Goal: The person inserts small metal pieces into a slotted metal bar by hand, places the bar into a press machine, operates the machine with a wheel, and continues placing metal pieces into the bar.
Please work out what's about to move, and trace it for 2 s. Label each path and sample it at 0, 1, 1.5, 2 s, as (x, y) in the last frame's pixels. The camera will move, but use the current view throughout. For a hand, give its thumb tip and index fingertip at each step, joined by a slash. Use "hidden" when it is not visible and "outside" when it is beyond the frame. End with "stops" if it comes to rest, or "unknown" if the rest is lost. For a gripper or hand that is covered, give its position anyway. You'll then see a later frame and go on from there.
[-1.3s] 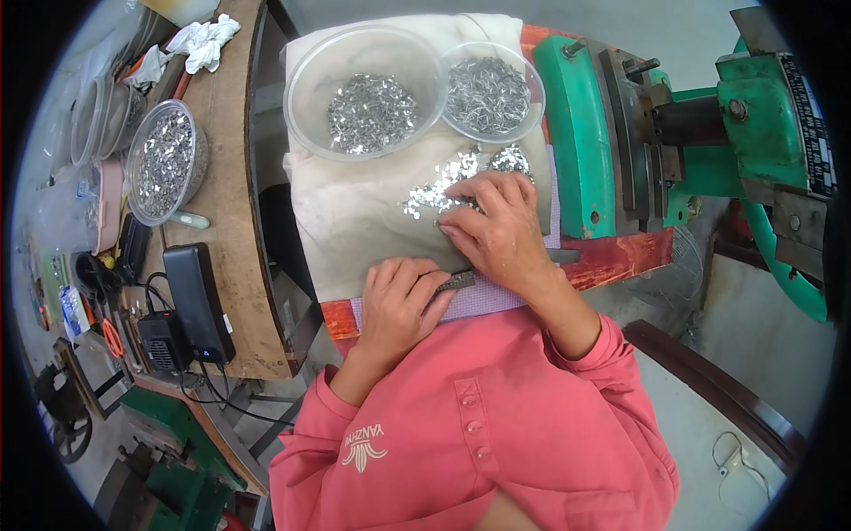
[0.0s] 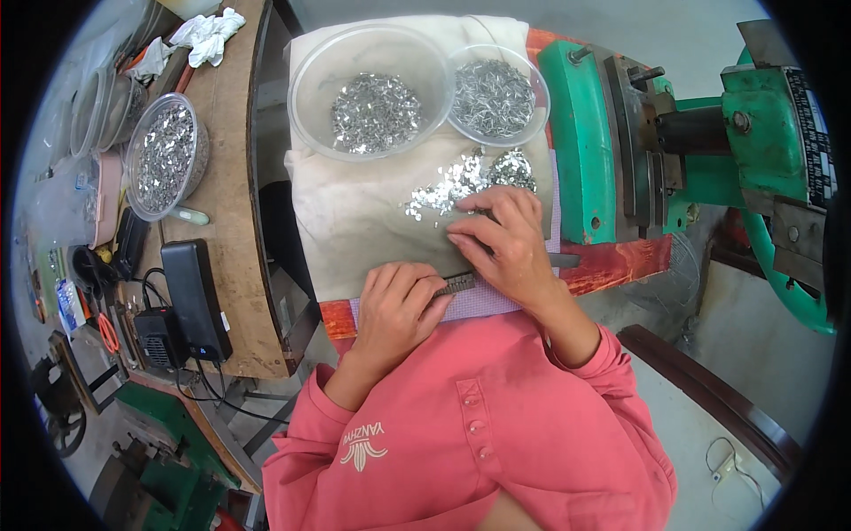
small silver metal piece: (448, 232) (473, 270) (468, 280) hidden
right hand: (459, 240)/(460, 230) (478, 272)/(484, 264) (476, 288)/(479, 280) (484, 292)/(483, 283)

